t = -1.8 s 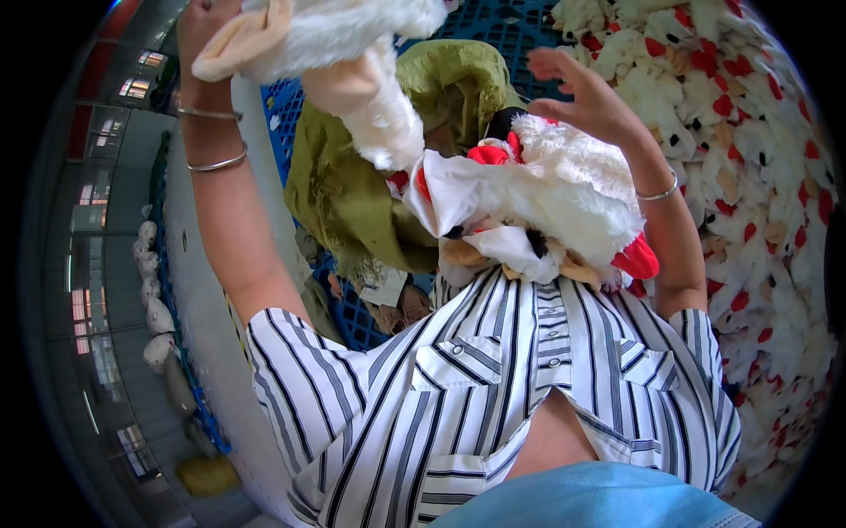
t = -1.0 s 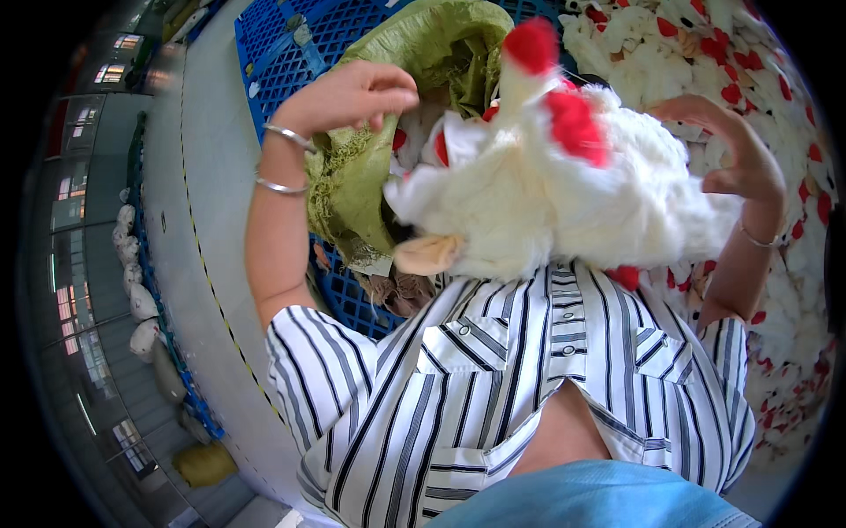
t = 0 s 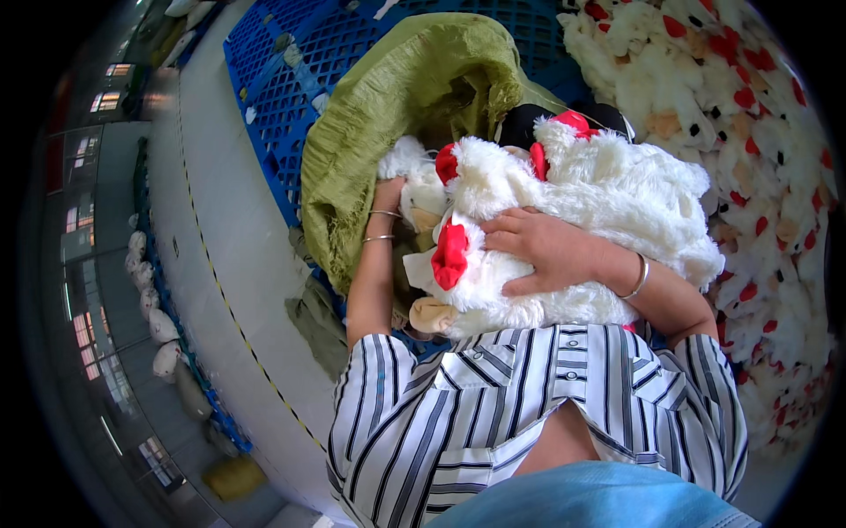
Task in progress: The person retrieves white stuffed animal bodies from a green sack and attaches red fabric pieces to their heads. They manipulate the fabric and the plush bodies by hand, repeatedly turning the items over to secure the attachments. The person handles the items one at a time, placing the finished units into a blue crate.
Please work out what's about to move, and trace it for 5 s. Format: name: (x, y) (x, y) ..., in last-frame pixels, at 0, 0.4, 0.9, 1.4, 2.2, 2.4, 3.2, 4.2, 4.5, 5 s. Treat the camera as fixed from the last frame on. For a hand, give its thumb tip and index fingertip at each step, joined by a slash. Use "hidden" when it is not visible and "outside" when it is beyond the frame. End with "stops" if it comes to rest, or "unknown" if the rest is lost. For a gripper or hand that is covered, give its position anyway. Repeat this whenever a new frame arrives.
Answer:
white plush lamb skin with red feet: (416, 178) (308, 92) (434, 14) (545, 96) (539, 94) (506, 93) (546, 109) (533, 79) (561, 77) (556, 42)
left hand: (411, 160)/(411, 148) (275, 127)/(267, 108) outside (518, 50)/(542, 44) (484, 39)/(480, 34) (387, 21)/(383, 20) (552, 78)/(536, 49) (499, 20)/(508, 29) (533, 40)/(527, 46) outside
right hand: (510, 289)/(487, 243) (509, 240)/(488, 209) (576, 83)/(575, 42) (549, 94)/(550, 47) (682, 5)/(662, 2) outside outside (572, 55)/(563, 85) outside/(624, 3) (583, 25)/(561, 19)

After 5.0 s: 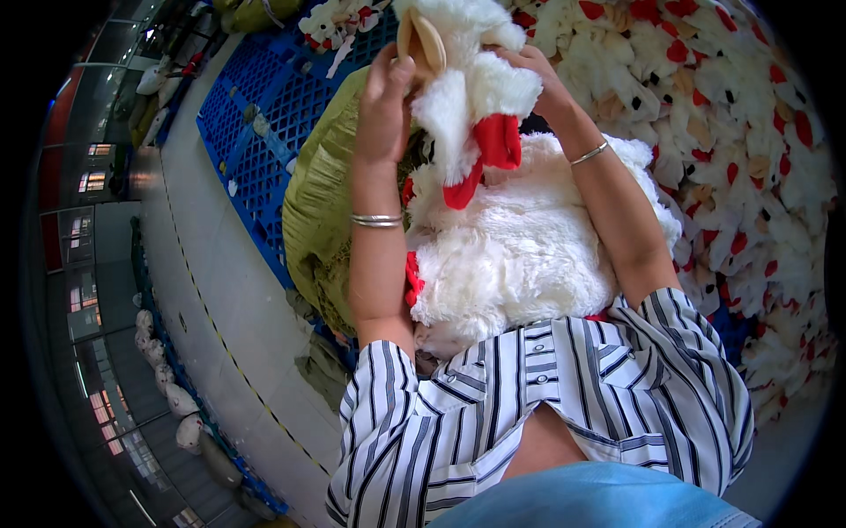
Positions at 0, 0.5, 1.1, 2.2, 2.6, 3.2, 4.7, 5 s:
white plush lamb skin with red feet: (469, 79) (483, 70) (499, 74) (478, 97) (470, 104) (477, 98) (443, 104) (443, 103)
left hand: (403, 60)/(408, 43) (435, 103)/(435, 70) (513, 134)/(480, 72) (444, 90)/(437, 81) (452, 94)/(448, 84) (456, 94)/(454, 88) (359, 79)/(364, 64) (369, 79)/(376, 64)
right hand: (493, 54)/(474, 54) (512, 43)/(485, 37) (494, 42)/(461, 43) (481, 97)/(489, 69) (478, 96)/(477, 78) (474, 102)/(467, 88) (450, 95)/(453, 86) (443, 94)/(448, 72)

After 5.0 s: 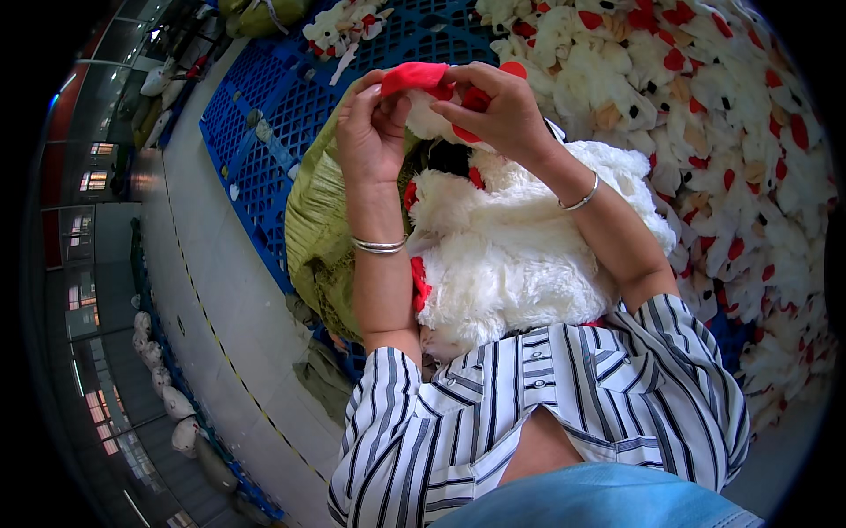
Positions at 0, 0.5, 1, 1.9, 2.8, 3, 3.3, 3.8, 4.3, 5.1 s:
white plush lamb skin with red feet: (509, 271) (509, 271) (509, 271) (509, 271) (509, 271) (515, 276) (504, 185) (546, 118) (496, 149) (483, 210)
white plush lamb skin with red feet: (443, 112) (457, 111) (468, 117) (348, 117) hidden hidden hidden hidden hidden hidden
left hand: (372, 88)/(379, 73) (410, 84)/(417, 64) (442, 100)/(442, 93) (178, 139)/(204, 83) (356, 73)/(383, 79) (363, 81)/(388, 88) (377, 87)/(412, 85) (409, 124)/(439, 96) (419, 106)/(447, 91) (460, 135)/(446, 89)
right hand: (443, 104)/(448, 83) (450, 92)/(457, 81) (463, 96)/(457, 90) (491, 126)/(477, 87) (494, 243)/(474, 215) (494, 275)/(468, 252) (527, 102)/(507, 68) outside (481, 191)/(460, 169) (467, 106)/(441, 103)

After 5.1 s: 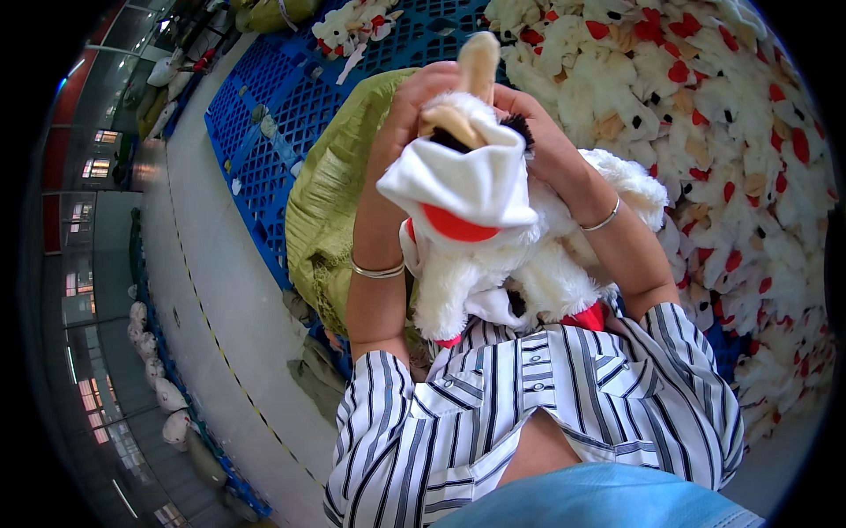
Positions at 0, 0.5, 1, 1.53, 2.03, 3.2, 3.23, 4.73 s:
white plush lamb skin with red feet: (489, 211) (498, 218) (501, 221) (516, 230) (513, 209) (493, 212) (489, 217) (504, 227)
left hand: (468, 137)/(457, 91) (460, 154)/(453, 131) (443, 168)/(442, 144) (512, 210)/(503, 155) (314, 185)/(338, 163) (298, 175)/(301, 161) (301, 176)/(304, 162) (422, 111)/(433, 107)
right hand: (476, 109)/(451, 105) (500, 99)/(489, 90) (544, 74)/(527, 61) (519, 80)/(506, 67) (560, 58)/(542, 63) (573, 49)/(554, 51) (573, 49)/(554, 50) (463, 193)/(462, 214)

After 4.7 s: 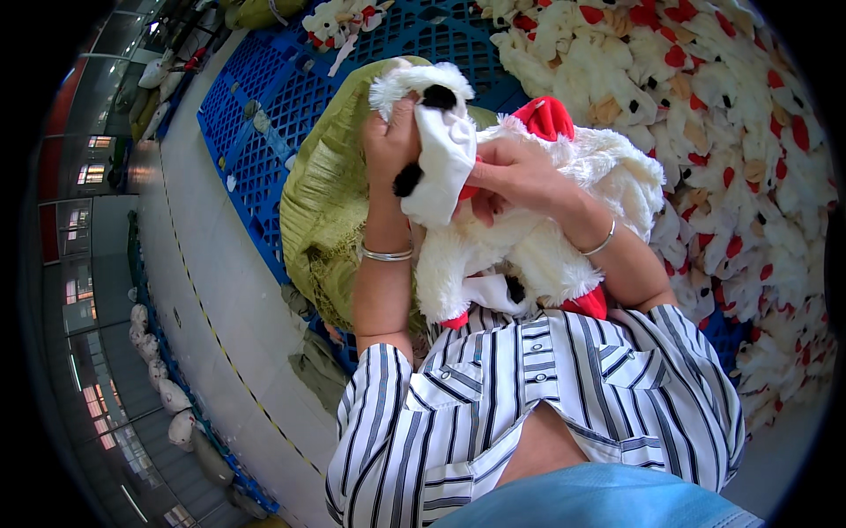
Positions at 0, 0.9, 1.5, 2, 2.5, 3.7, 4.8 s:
white plush lamb skin with red feet: (496, 211) (492, 169) (491, 161) (480, 145) (448, 174) (474, 174) (488, 185)
left hand: (408, 97)/(419, 92) (469, 267)/(454, 207) (349, 233)/(344, 220) (273, 196)/(275, 181) (223, 160)/(219, 144) (424, 100)/(419, 88) (457, 119)/(449, 120)
right hand: (453, 177)/(453, 200) (538, 128)/(535, 116) (573, 68)/(575, 67) (582, 31)/(578, 19) (549, 44)/(534, 28) (528, 50)/(519, 41) (517, 74)/(488, 46)

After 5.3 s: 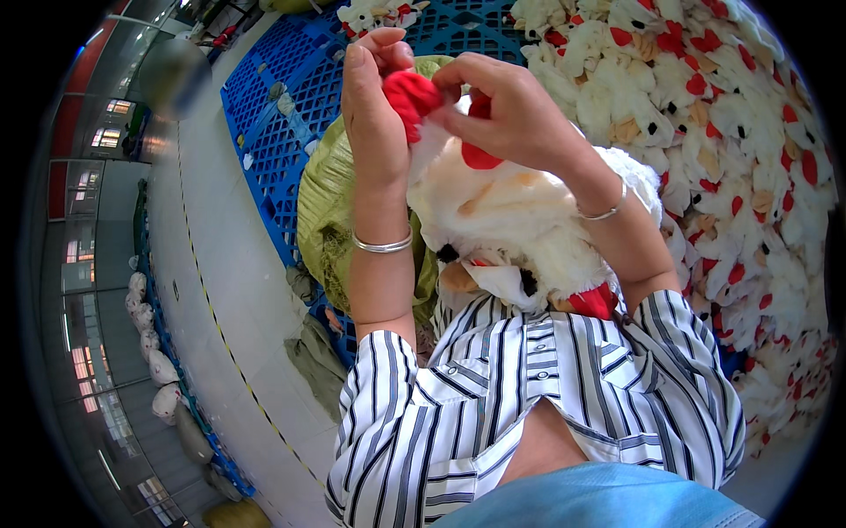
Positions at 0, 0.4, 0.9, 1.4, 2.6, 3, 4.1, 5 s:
white plush lamb skin with red feet: (502, 191) (479, 173) (476, 181) (468, 186) (444, 169) hidden hidden hidden
white plush lamb skin with red feet: (555, 257) (555, 257) (555, 257) (555, 257) (555, 257) (555, 257) (475, 143) (511, 183)
left hand: (343, 55)/(391, 38) (366, 103)/(369, 97) (428, 116)/(414, 106) (424, 128)/(423, 113) (230, 150)/(262, 132) (318, 146)/(330, 146) (422, 113)/(425, 95) (453, 148)/(447, 135)
right hand: (461, 102)/(453, 82) (454, 76)/(446, 68) (429, 94)/(417, 89) (420, 102)/(410, 101) (515, 142)/(519, 143) (679, 2)/outside (509, 60)/(472, 83) (491, 136)/(484, 128)

